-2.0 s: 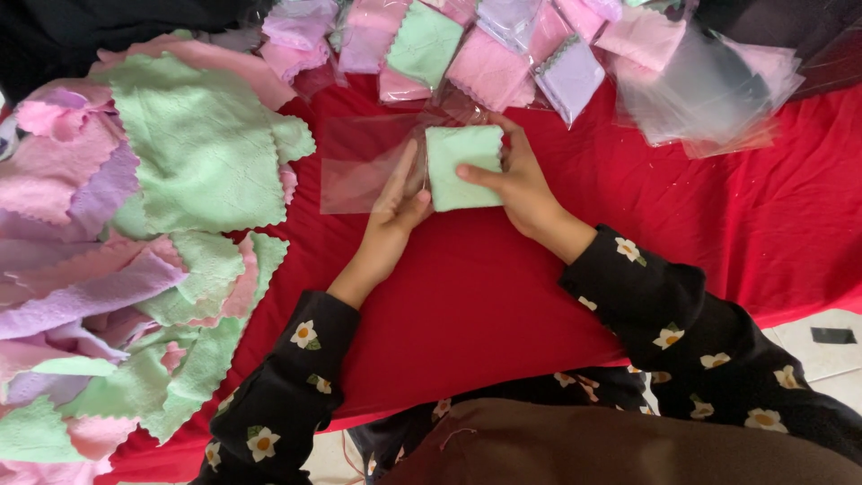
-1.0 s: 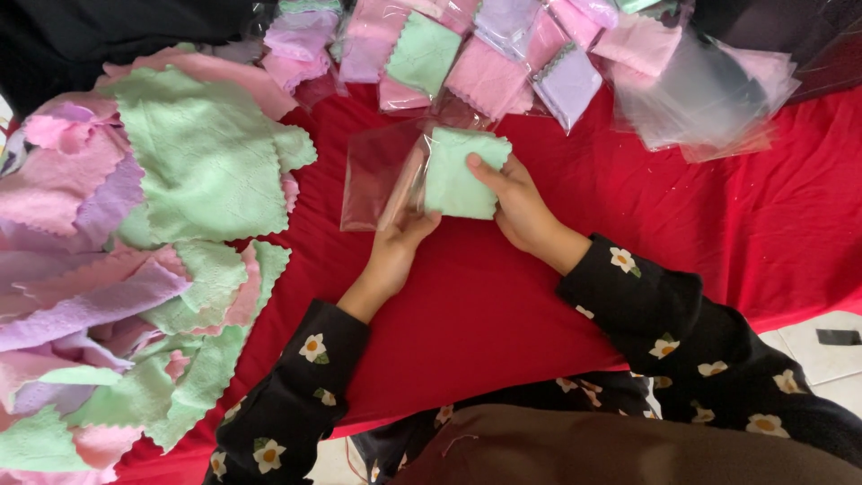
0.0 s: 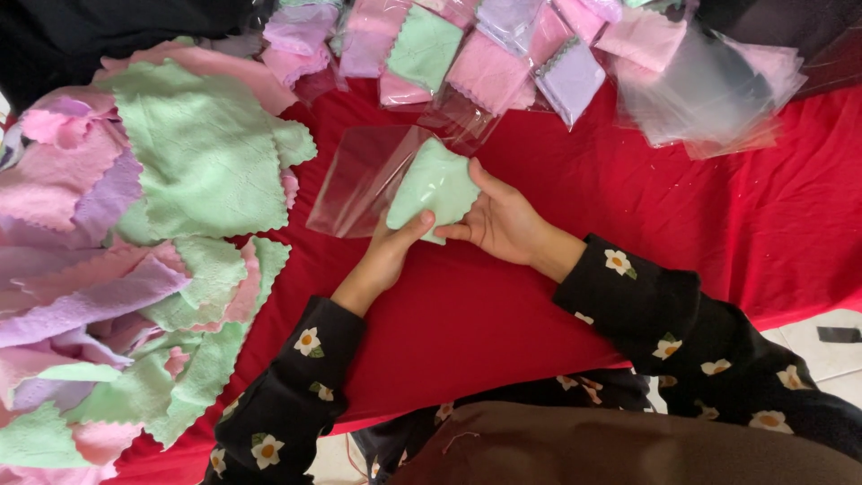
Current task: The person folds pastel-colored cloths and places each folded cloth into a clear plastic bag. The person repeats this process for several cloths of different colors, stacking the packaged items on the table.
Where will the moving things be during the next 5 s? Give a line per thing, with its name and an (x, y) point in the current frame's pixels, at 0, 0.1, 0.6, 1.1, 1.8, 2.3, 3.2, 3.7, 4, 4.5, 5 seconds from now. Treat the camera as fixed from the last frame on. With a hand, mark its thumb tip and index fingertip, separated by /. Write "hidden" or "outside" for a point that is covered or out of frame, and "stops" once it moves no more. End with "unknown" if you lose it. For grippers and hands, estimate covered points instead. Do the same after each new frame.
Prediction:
folded mint green cloth: (432, 190) (430, 192) (431, 185) (427, 185) (420, 180) (415, 177) (417, 175) (417, 173) (401, 172) (500, 72) hidden
clear plastic bag: (373, 185) (368, 180) (359, 160) (359, 154) (366, 151) (373, 154) (422, 178) (435, 180) (422, 183) (495, 103) hidden
left hand: (441, 213)/(435, 184) (438, 208)/(429, 182) (415, 188)/(410, 147) (418, 190)/(410, 147) (423, 190)/(416, 160) (394, 176)/(399, 157) (413, 179)/(410, 157) (407, 170)/(404, 154) (385, 163)/(390, 157) (386, 169)/(433, 168) (374, 187)/(323, 161)
right hand: (473, 159)/(428, 174) (467, 163)/(425, 177) (469, 157)/(428, 173) (469, 160)/(426, 174) (443, 193)/(427, 185) (451, 197)/(432, 187) (452, 195)/(432, 188) (454, 186)/(435, 177) (495, 133)/(490, 129) (536, 111)/(536, 71) (464, 224)/(458, 175)

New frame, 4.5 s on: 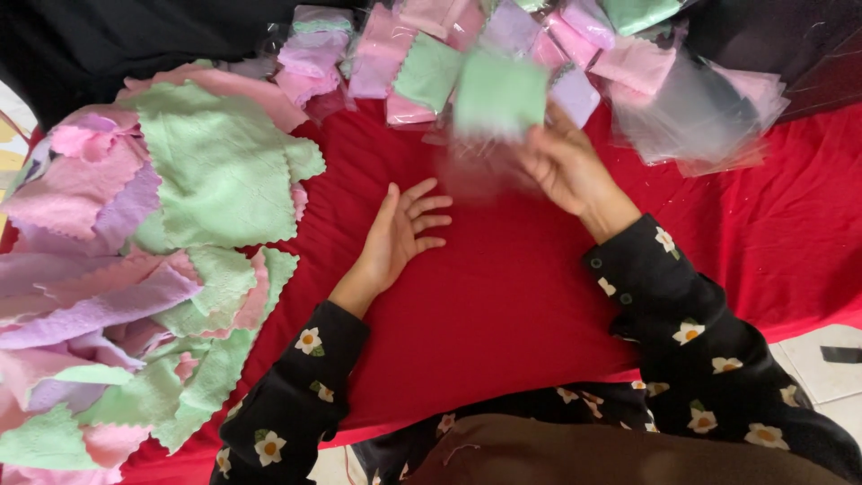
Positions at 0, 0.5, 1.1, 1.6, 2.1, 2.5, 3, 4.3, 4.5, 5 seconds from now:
two-sided pink and green cloth: (304, 159) (304, 159) (276, 207) (390, 187) (437, 175) (431, 185) (442, 214) (469, 227) stops
large mint green scalloped cloth: (217, 166) (217, 166) (225, 147) (239, 150) stops
left hand: (390, 183)/(435, 183) (378, 201)/(330, 176) (363, 198)/(318, 159) (425, 207)/(411, 158) (355, 190)/(338, 168) (354, 215)/(357, 195) (370, 228)/(363, 194) (438, 240)/(426, 199) (441, 240)/(426, 197) (447, 278)/(429, 198)
right hand: (534, 129)/(534, 92) (465, 237)/(459, 189) (462, 236)/(459, 192) (428, 242)/(433, 191) (500, 136)/(505, 135) (498, 206)/(492, 141) (524, 223)/(502, 171) (468, 218)/(449, 180) (446, 227)/(439, 183) (454, 243)/(448, 187)

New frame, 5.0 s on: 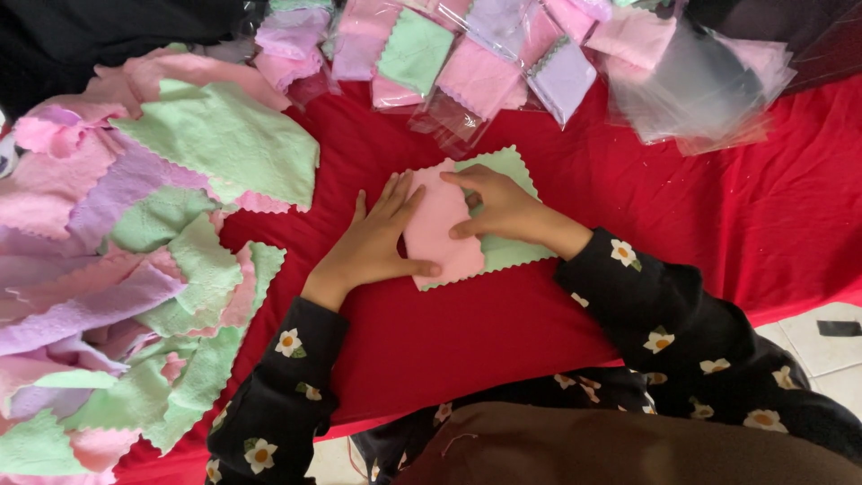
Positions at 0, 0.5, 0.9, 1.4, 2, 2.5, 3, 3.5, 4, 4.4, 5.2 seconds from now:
two-sided pink and green cloth: (471, 220) (470, 224) (473, 219) (467, 225) (458, 227) (448, 228) (429, 222) (430, 228) (435, 231) (440, 228) (447, 235)
left hand: (445, 274)/(425, 190) (465, 264)/(463, 211) (476, 282)/(465, 225) (463, 245)/(455, 215) (446, 235)/(416, 192) (448, 264)/(448, 210) (442, 230)/(473, 199) (408, 204)/(428, 183) (419, 223)/(408, 182) (460, 273)/(437, 203) (480, 276)/(482, 205)
right hand: (451, 236)/(444, 177) (448, 196)/(436, 161) (406, 229)/(401, 201) (429, 203)/(435, 166) (460, 237)/(462, 189) (501, 262)/(507, 221) (458, 278)/(447, 258) (433, 291)/(426, 295) (427, 312)/(431, 306) (403, 275)/(407, 219) (455, 194)/(439, 164)

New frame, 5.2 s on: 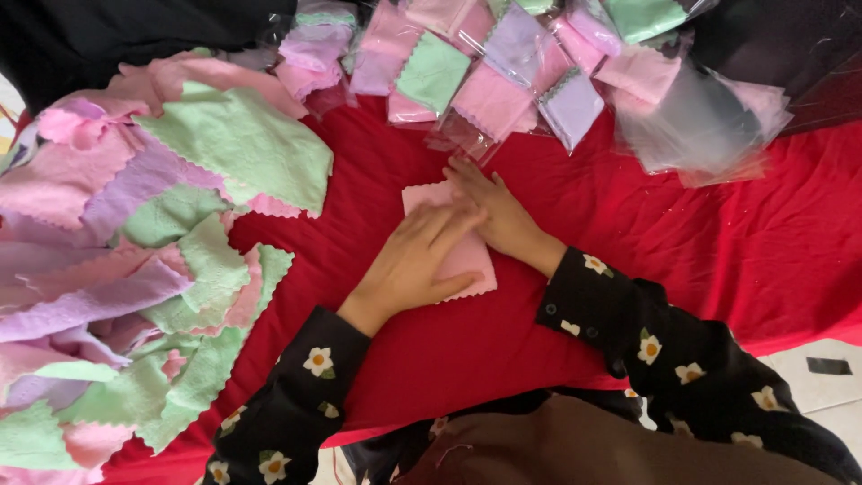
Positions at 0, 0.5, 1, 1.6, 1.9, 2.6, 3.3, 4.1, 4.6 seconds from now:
two-sided pink and green cloth: (450, 240) (453, 239) (437, 229) (441, 201) (443, 219) (450, 224) (447, 212) (464, 231) (435, 211)
left hand: (479, 281)/(485, 213) (426, 284)/(442, 267) (419, 211)/(428, 209) (422, 209)/(397, 153) (421, 211)/(412, 171) (441, 241)/(420, 217) (433, 220)/(429, 216) (439, 222)/(432, 206) (412, 256)/(421, 247)
right hand: (459, 202)/(446, 173) (469, 231)/(448, 241) (459, 249)/(436, 235) (464, 192)/(460, 168) (456, 207)/(458, 170) (457, 209)/(455, 174) (457, 252)/(461, 163) (470, 215)/(470, 164) (467, 247)/(449, 235)

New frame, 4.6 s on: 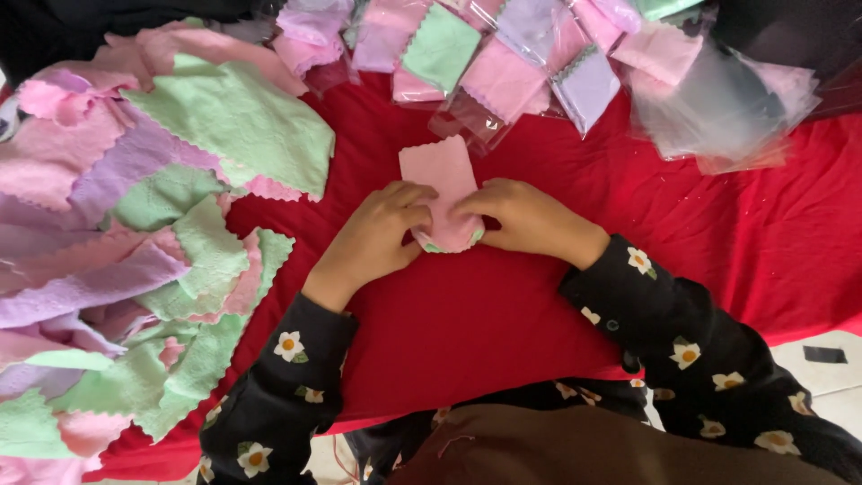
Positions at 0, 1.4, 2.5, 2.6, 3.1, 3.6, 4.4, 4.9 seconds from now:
two-sided pink and green cloth: (442, 194) (446, 210) (478, 194) (479, 194) (481, 195) (478, 194) (466, 197) (466, 197)
clear plastic bag: hidden hidden hidden hidden (736, 101) (632, 31) (437, 135) (437, 136)
left hand: (417, 241)/(426, 232) (418, 206)/(432, 176) (470, 235)/(475, 191) (471, 235)/(475, 190) (473, 236)/(477, 190) (468, 228)/(471, 190) (422, 178)/(408, 173) (408, 163)/(419, 155)
right hand: (475, 232)/(456, 220) (449, 188)/(442, 160) (678, 89)/(715, 60) (675, 99)/(701, 81) (693, 85)/(717, 84) (671, 58)/(655, 28) (504, 164)/(485, 174) (463, 192)/(457, 177)

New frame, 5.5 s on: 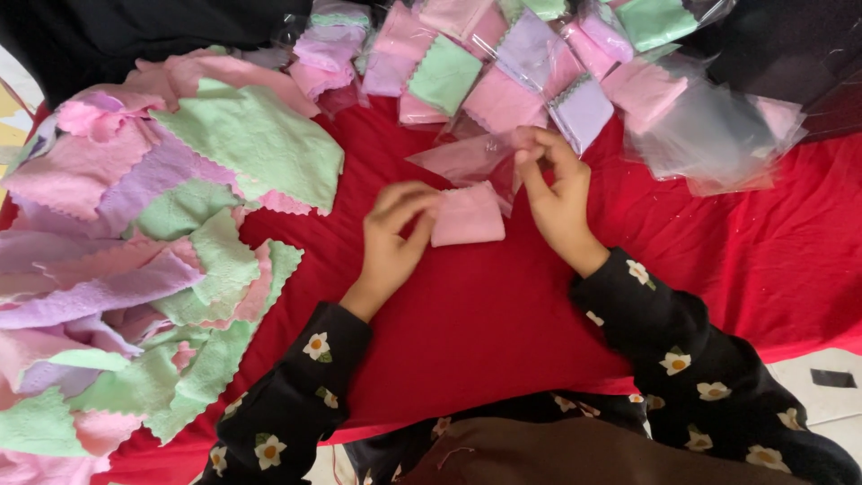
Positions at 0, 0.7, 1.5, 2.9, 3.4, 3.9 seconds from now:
two-sided pink and green cloth: (466, 214) (458, 217) (490, 199) (478, 187) (496, 174) (494, 177)
clear plastic bag: (474, 164) (389, 146) (380, 168) (407, 189) (415, 189) (420, 190)
left hand: (434, 211)/(442, 193) (400, 186)/(379, 165) (384, 180)/(381, 172) (453, 214)/(432, 169) (442, 207)/(434, 169) (449, 213)/(438, 173)
right hand: (525, 151)/(523, 133) (461, 213)/(463, 179) (493, 200)/(507, 171) (498, 171)/(513, 158) (491, 177)/(544, 119) (488, 182)/(543, 128)

